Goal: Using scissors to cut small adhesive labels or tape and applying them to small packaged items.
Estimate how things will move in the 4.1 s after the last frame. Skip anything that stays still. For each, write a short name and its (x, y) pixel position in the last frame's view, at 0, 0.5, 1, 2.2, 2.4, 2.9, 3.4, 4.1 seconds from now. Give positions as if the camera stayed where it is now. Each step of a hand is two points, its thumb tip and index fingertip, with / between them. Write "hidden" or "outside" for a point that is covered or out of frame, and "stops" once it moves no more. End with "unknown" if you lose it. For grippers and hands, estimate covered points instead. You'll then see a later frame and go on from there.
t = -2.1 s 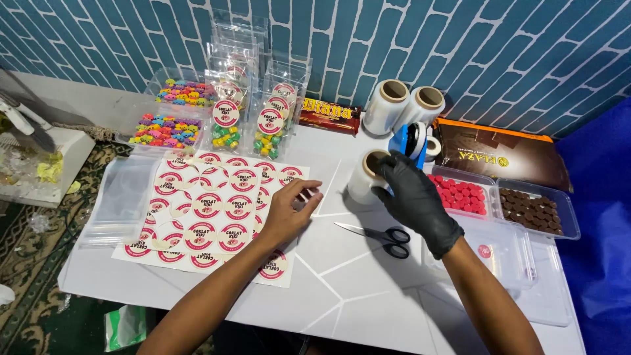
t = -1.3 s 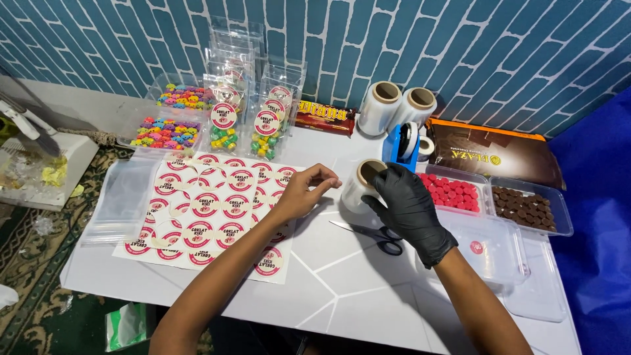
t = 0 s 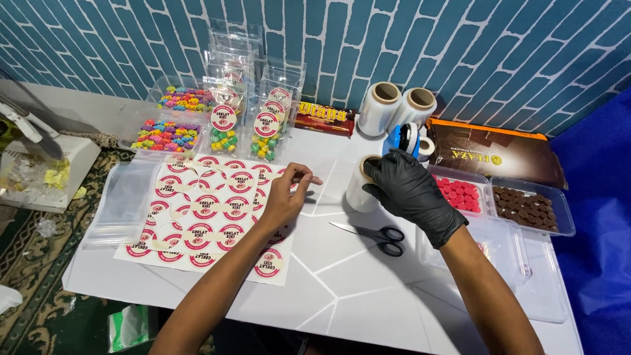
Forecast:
black-handled scissors: (373, 235) (373, 235) (370, 235) (371, 254) (366, 267) (359, 251) (361, 250) (362, 256)
left hand: (310, 177)/(311, 176) (307, 184)/(308, 183) (303, 188)/(304, 187) (305, 186)/(306, 186) stops
right hand: (367, 186)/(365, 166) (367, 192)/(372, 174) (384, 234)/(392, 246) (384, 266)/(385, 265) (366, 284)/(378, 287) (359, 251)/(366, 277) (360, 254)/(364, 278) (360, 258)/(368, 285)

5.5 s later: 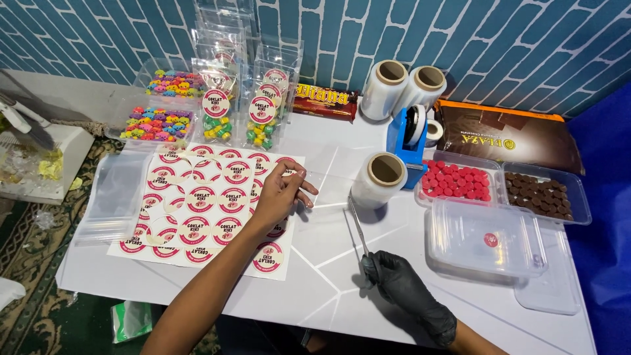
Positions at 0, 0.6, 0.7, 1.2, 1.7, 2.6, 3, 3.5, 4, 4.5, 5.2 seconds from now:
black-handled scissors: (366, 251) (366, 250) (365, 246) (362, 244) (364, 249) (361, 239) (359, 237) (358, 226) (357, 224) (368, 241) (359, 240)
clear plastic wrap piece: hidden hidden hidden hidden hidden hidden hidden hidden (324, 187) (300, 191) (294, 190)
left hand: (303, 171)/(303, 175) (304, 171)/(304, 176) (304, 172)/(304, 175) (304, 172)/(302, 176) (302, 170)/(300, 174) (303, 172)/(300, 175) (300, 173)/(296, 176) (299, 174)/(295, 177) (297, 175)/(296, 177) (286, 168)/(284, 171) (286, 169)/(286, 167)
right hand: (364, 258)/(372, 278) (367, 257)/(364, 288) (366, 253)/(363, 276) (362, 255)/(362, 271) (364, 257)/(364, 281) (359, 252)/(365, 262) (360, 251)/(364, 265) (355, 238)/(358, 249) (355, 235)/(363, 249) (372, 252)/(392, 254) (362, 204)/(388, 143)

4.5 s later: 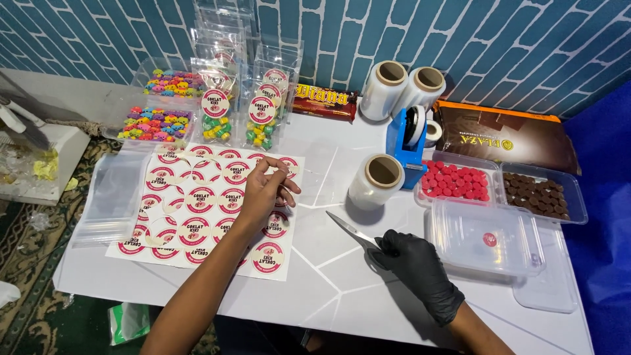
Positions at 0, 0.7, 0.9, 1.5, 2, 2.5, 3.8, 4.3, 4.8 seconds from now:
roll of clear plastic wrap: (377, 180) (373, 180) (368, 166) (375, 122) stops
black-handled scissors: (369, 242) (362, 241) (362, 241) (362, 241) (362, 241) (362, 241) (362, 241) (368, 245) (369, 262)
clear plastic wrap piece: (301, 191) (295, 191) (297, 190) (307, 207) (328, 236) (331, 235) (334, 205) (328, 198) (317, 190)
left hand: (287, 168)/(285, 172) (287, 170)/(287, 168) (288, 171)/(288, 169) (306, 186)/(306, 185) (321, 209)/(323, 208) (321, 204)/(322, 205) (314, 185)/(330, 177) (312, 179)/(325, 168) (295, 170)/(306, 152)
right hand: (373, 253)/(392, 255) (364, 204)/(390, 143) (360, 180)/(383, 130) (345, 184)/(349, 168) (346, 221)/(332, 232) (351, 229)/(353, 241) (374, 230)/(378, 226) (377, 258)/(392, 257) (370, 280)/(373, 289)

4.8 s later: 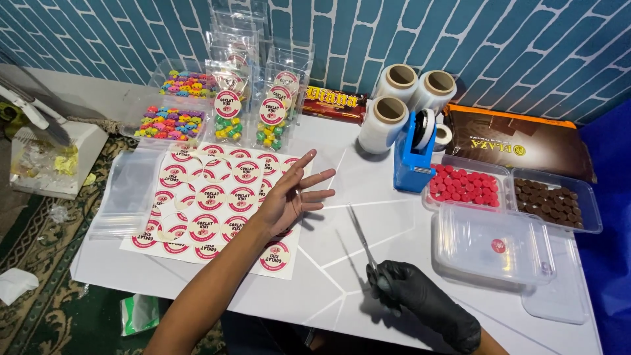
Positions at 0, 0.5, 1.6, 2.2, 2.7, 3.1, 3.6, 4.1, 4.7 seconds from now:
black-handled scissors: (372, 261) (356, 256) (357, 250) (360, 245) (358, 246) (360, 249) (360, 241) stops
clear plastic wrap piece: (323, 189) (325, 193) (329, 195) (333, 199) (333, 199) (335, 202) (339, 208) stops
left hand: (302, 169)/(314, 152) (305, 172)/(318, 156) (310, 179)/(323, 163) (317, 189)/(332, 170) (319, 190)/(332, 170) (320, 192)/(336, 173) (331, 204)/(346, 183) (332, 206)/(347, 182) (336, 212)/(348, 183)
right hand: (373, 280)/(376, 290) (361, 275)/(361, 281) (360, 267)/(364, 273) (359, 261)/(360, 261) (360, 259)/(363, 265) (358, 265)/(360, 265) (359, 253)/(365, 264) (359, 251)/(363, 259) (358, 248)/(364, 261)

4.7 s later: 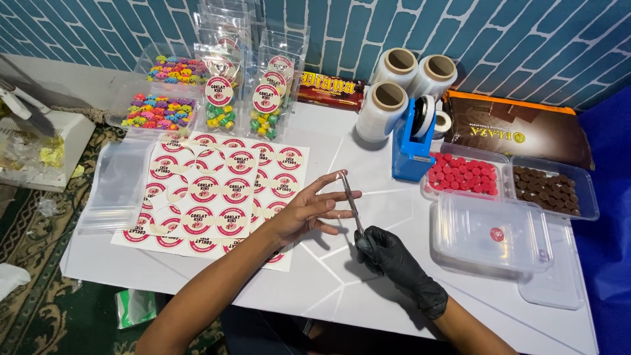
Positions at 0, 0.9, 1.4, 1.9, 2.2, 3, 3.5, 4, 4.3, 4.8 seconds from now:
black-handled scissors: (359, 228) (389, 206) (399, 207) (398, 209) (398, 197) stops
clear plastic wrap piece: (339, 199) (341, 199) (344, 206) (347, 208) (350, 206) (349, 206) (348, 206) (367, 195) (402, 165) (405, 172)
left hand: (334, 203)/(346, 173) (336, 198)/(342, 178) (333, 188)/(329, 178) (332, 198)/(332, 189) (336, 210)/(335, 198) (334, 212)/(332, 201) (335, 212)/(333, 201) (336, 213)/(334, 202) (340, 204)/(337, 193) (352, 201)/(347, 173)
right hand: (356, 239)/(363, 252) (377, 217)/(386, 228) (390, 216)/(401, 225) (395, 224)/(403, 220) (389, 212)/(391, 210) (371, 218)/(371, 209) (367, 215)/(367, 212) (390, 179)/(392, 175) (412, 149)/(417, 144) (414, 165)/(414, 154)

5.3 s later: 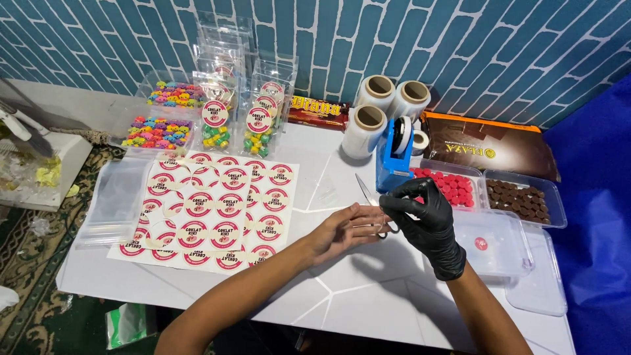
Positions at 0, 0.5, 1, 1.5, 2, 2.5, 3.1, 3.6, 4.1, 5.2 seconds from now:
clear plastic wrap piece: (378, 216) (369, 222) (356, 212) (356, 212) (357, 211) (356, 212) (357, 215) (359, 219) (351, 212) (367, 237)
small red chocolate candy: hidden hidden hidden hidden hidden (426, 181) (368, 216) (360, 218) hidden hidden
left hand: (357, 201)/(383, 210) (351, 209)/(359, 209) (346, 202)/(349, 201) (349, 205)/(352, 205) (351, 206)/(354, 205) (349, 204)/(353, 204) (351, 210)/(356, 208) (357, 223)/(359, 211) (350, 211)/(357, 200) (361, 234)/(370, 231)
right hand: (387, 206)/(382, 198) (394, 209)/(397, 206) (449, 188)/(451, 182) (412, 196)/(413, 188) (409, 193)/(418, 185) (430, 185)/(424, 169) (366, 223)/(369, 206) (361, 223)/(365, 211) (386, 210)/(388, 203) (365, 231)/(361, 231)

